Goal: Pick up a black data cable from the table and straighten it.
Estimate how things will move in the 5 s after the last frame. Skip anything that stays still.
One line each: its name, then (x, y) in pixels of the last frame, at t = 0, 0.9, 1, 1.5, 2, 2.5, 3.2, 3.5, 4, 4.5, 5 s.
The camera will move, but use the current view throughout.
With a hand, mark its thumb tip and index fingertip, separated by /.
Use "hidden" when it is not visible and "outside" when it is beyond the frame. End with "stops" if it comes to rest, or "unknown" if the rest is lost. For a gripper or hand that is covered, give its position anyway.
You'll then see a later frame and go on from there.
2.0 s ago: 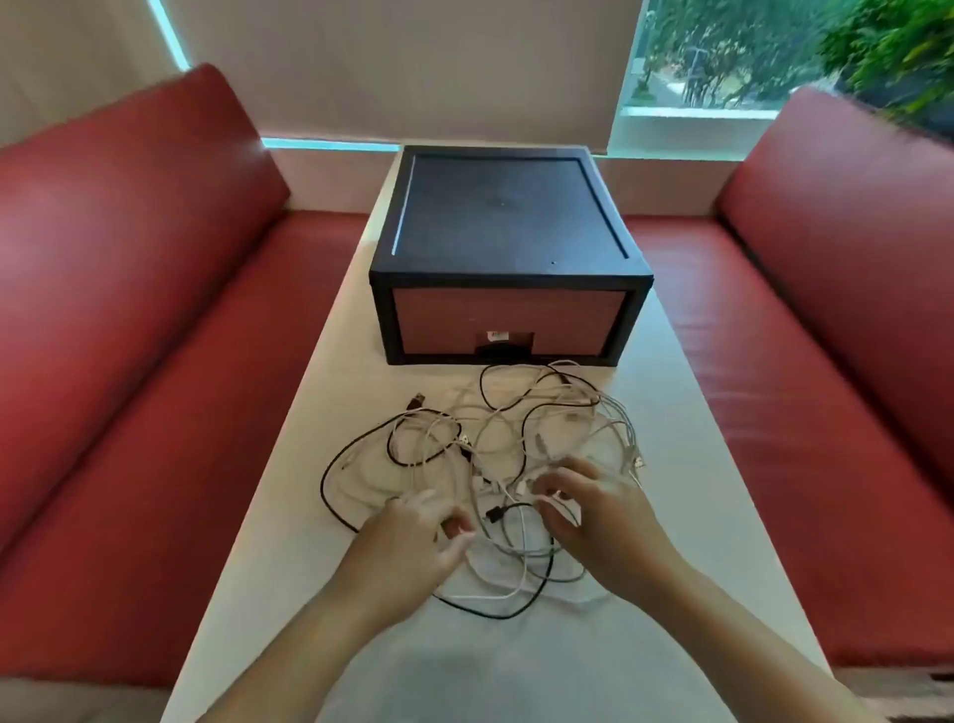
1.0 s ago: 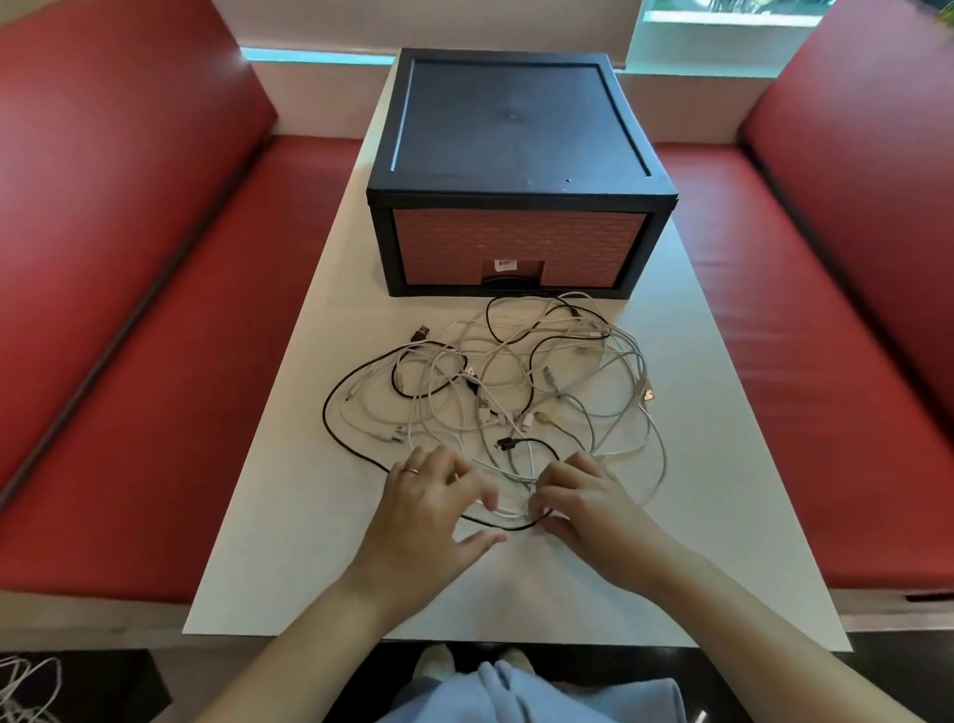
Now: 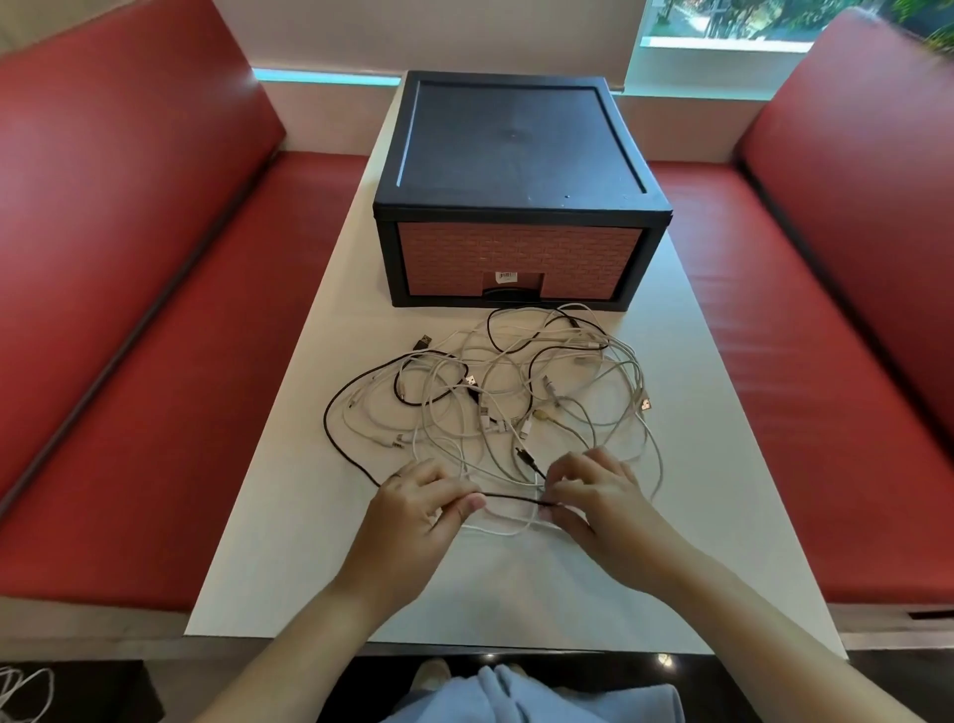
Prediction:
long black USB cable: (365, 474) (418, 419) (420, 418) (419, 412) (427, 438) (386, 425) (392, 441) (415, 452) (473, 467) (530, 440) (509, 496)
left hand: (481, 492)/(481, 493) (386, 425)/(388, 430) (388, 423)/(388, 429) (381, 423)/(386, 423) (414, 438)/(415, 442) (376, 430)/(379, 436) (370, 364)/(379, 359) (383, 364)/(391, 359) (378, 385)/(384, 387) (388, 397)/(377, 390) (412, 316)/(418, 336)
right hand: (541, 507)/(538, 506) (591, 475)/(579, 474) (596, 466)/(582, 467) (590, 434)/(576, 437) (501, 462)/(500, 393) (486, 394)/(478, 415) (498, 416)/(505, 445) (405, 325)/(422, 350) (434, 336)/(431, 340) (448, 305)/(436, 307) (430, 371)/(405, 360)

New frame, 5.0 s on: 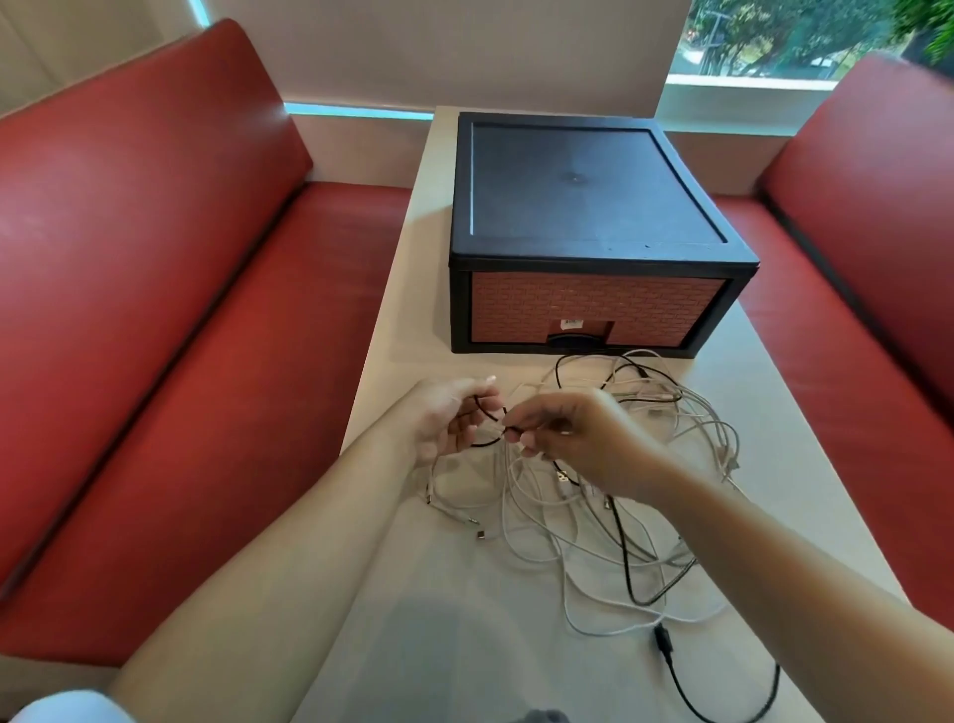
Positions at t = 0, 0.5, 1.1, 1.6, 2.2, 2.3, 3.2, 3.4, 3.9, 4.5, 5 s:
long black USB cable: (632, 589) (566, 639) (566, 637) (563, 638) (629, 637) (638, 644) (615, 681) (567, 694) (519, 681) (575, 422) (595, 424)
left hand: (495, 375)/(502, 396) (463, 391)/(487, 407) (439, 399)/(468, 405) (395, 426)/(420, 430) (521, 385)/(510, 334) (531, 362)/(525, 328) (462, 319)/(503, 317) (455, 324)/(502, 319) (442, 314)/(488, 318) (318, 268)/(363, 268) (352, 308)/(380, 303)
right hand: (524, 439)/(503, 429) (489, 393)/(483, 398) (479, 400)/(474, 408) (492, 351)/(492, 364) (528, 354)/(539, 345) (519, 362)/(521, 343) (498, 374)/(498, 406) (495, 379)/(502, 417) (519, 390)/(534, 437) (613, 426)/(633, 465) (626, 425)/(629, 453)

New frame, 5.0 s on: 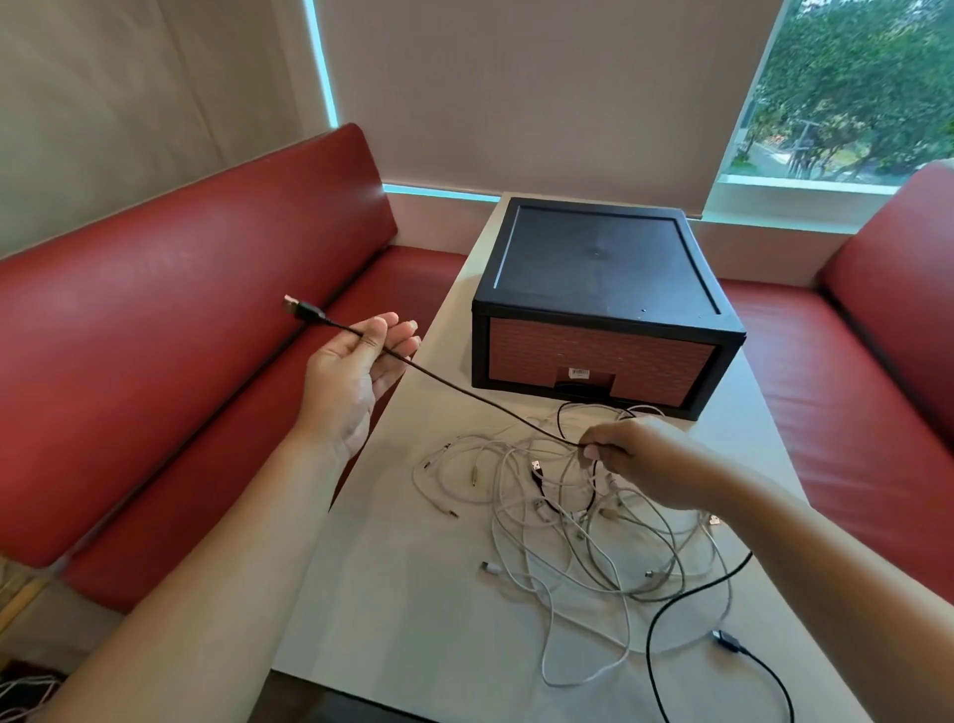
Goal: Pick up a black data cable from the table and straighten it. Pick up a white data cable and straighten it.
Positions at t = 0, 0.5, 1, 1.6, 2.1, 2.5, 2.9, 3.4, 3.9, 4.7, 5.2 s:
long black USB cable: (552, 435) (594, 462) (574, 525) (565, 552) (557, 576) (568, 523) (574, 448) (558, 439) (556, 440) (553, 409) (537, 441)
left hand: (377, 320)/(397, 319) (332, 319)/(357, 322) (314, 314)/(349, 340) (473, 351)/(455, 393) (443, 322)/(440, 372) (357, 309)/(374, 352) (305, 315)/(336, 349) (309, 322)/(347, 347) (255, 321)/(291, 344) (417, 384)/(433, 408) (571, 452)/(580, 395)
right hand: (585, 445)/(585, 469) (634, 471)/(638, 497) (665, 553)/(682, 574) (652, 516)/(633, 533) (590, 576)/(580, 551) (618, 543)/(622, 542) (622, 477)/(644, 504) (584, 457)/(608, 482) (650, 468)/(650, 478) (633, 439)/(675, 483) (578, 440)/(630, 478)

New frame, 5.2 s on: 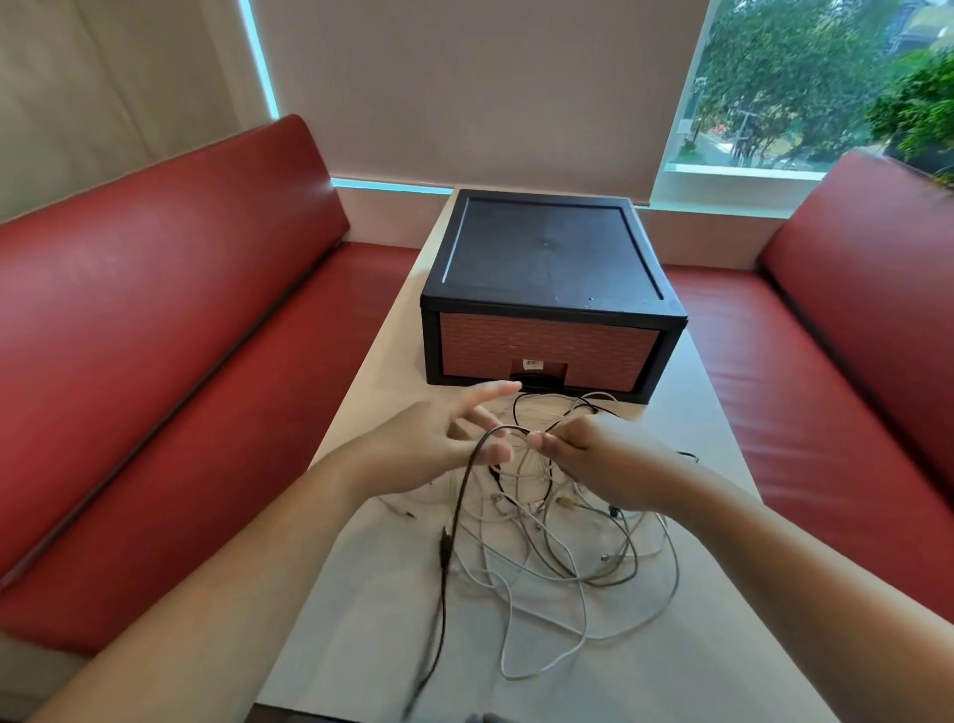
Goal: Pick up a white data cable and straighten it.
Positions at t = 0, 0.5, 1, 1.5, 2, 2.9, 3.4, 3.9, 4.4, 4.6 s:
long black USB cable: (484, 437) (472, 379) (432, 375) (417, 373) (441, 407) (431, 399) (462, 364) (472, 378) (494, 410) (493, 413)
left hand: (517, 446)/(525, 387) (443, 348)/(460, 371) (380, 344)/(405, 363) (347, 335)/(376, 353) (321, 355)/(345, 372) (296, 333)/(322, 352) (391, 309)/(419, 332) (335, 320)/(377, 344) (290, 311)/(322, 334) (272, 309)/(305, 330)
right hand: (525, 433)/(577, 467) (567, 410)/(604, 446) (622, 429)/(662, 463) (669, 442)/(702, 487) (663, 481)/(664, 486) (721, 500)/(701, 506) (530, 419)/(520, 371) (578, 396)/(576, 413) (649, 453)/(649, 472) (662, 462)/(654, 473)

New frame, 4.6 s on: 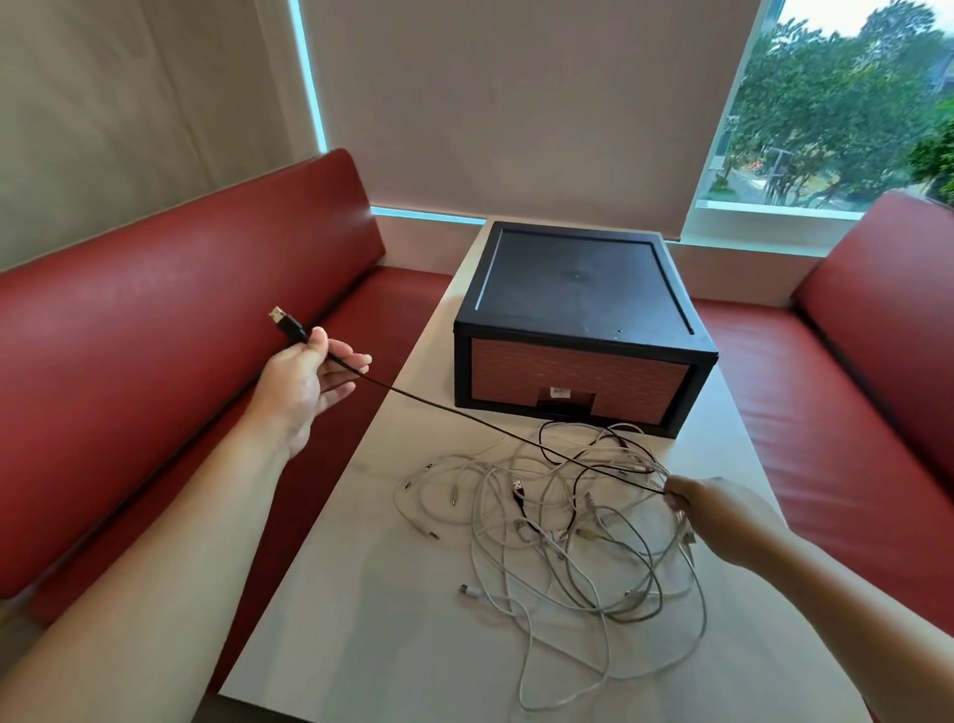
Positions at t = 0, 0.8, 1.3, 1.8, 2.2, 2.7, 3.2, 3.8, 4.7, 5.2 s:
long black USB cable: (522, 438) (491, 497) (543, 575) (541, 633) (537, 625) (542, 621) (542, 624) (535, 626) (536, 553) (531, 609)
short thin black USB cable: (614, 468) (614, 468) (614, 468) (614, 468) (588, 428) (581, 410) (523, 357) (555, 381) (502, 376) (535, 380)
left hand: (321, 329)/(350, 350) (328, 326)/(358, 351) (347, 352)/(368, 376) (386, 383)/(404, 407) (403, 393)/(428, 404) (418, 396)/(447, 396) (437, 402)/(459, 404) (463, 392)/(489, 394) (356, 331)/(382, 352) (502, 418)/(500, 406)
right hand: (690, 498)/(682, 509) (522, 508)/(521, 532) (577, 543)/(587, 575) (545, 508)/(540, 526) (533, 500)/(536, 503) (547, 473)/(546, 483) (527, 406)/(516, 395) (463, 427)/(456, 425) (531, 468)/(528, 465) (507, 419)/(506, 426)

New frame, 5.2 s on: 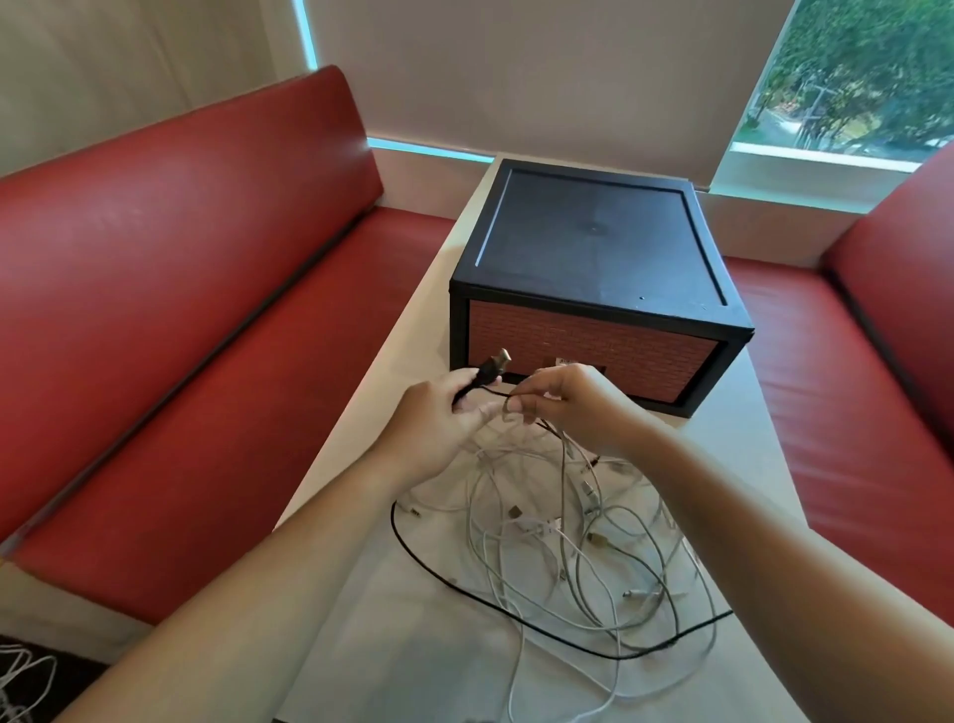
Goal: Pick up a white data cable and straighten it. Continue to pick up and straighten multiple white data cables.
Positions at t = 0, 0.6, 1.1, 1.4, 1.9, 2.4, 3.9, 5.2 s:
long black USB cable: (522, 620) (525, 578) (516, 574) (513, 568) (516, 592) (515, 581) (514, 559) (511, 604)
short thin black USB cable: (544, 425) (525, 384) (509, 378) (517, 303) (496, 235) (414, 296) (433, 316) (460, 520)
left hand: (499, 401)/(498, 386) (443, 329)/(448, 331) (444, 315)/(449, 325) (411, 306)/(424, 322) (405, 326)/(421, 345) (381, 323)/(382, 312) (392, 303)/(415, 313) (399, 360)/(428, 343)
right hand: (505, 402)/(504, 408) (545, 419)/(531, 418) (510, 414)/(503, 406) (528, 368)/(528, 381) (547, 289)/(537, 296) (509, 353)/(497, 366) (531, 413)/(501, 405) (432, 436)/(425, 460)

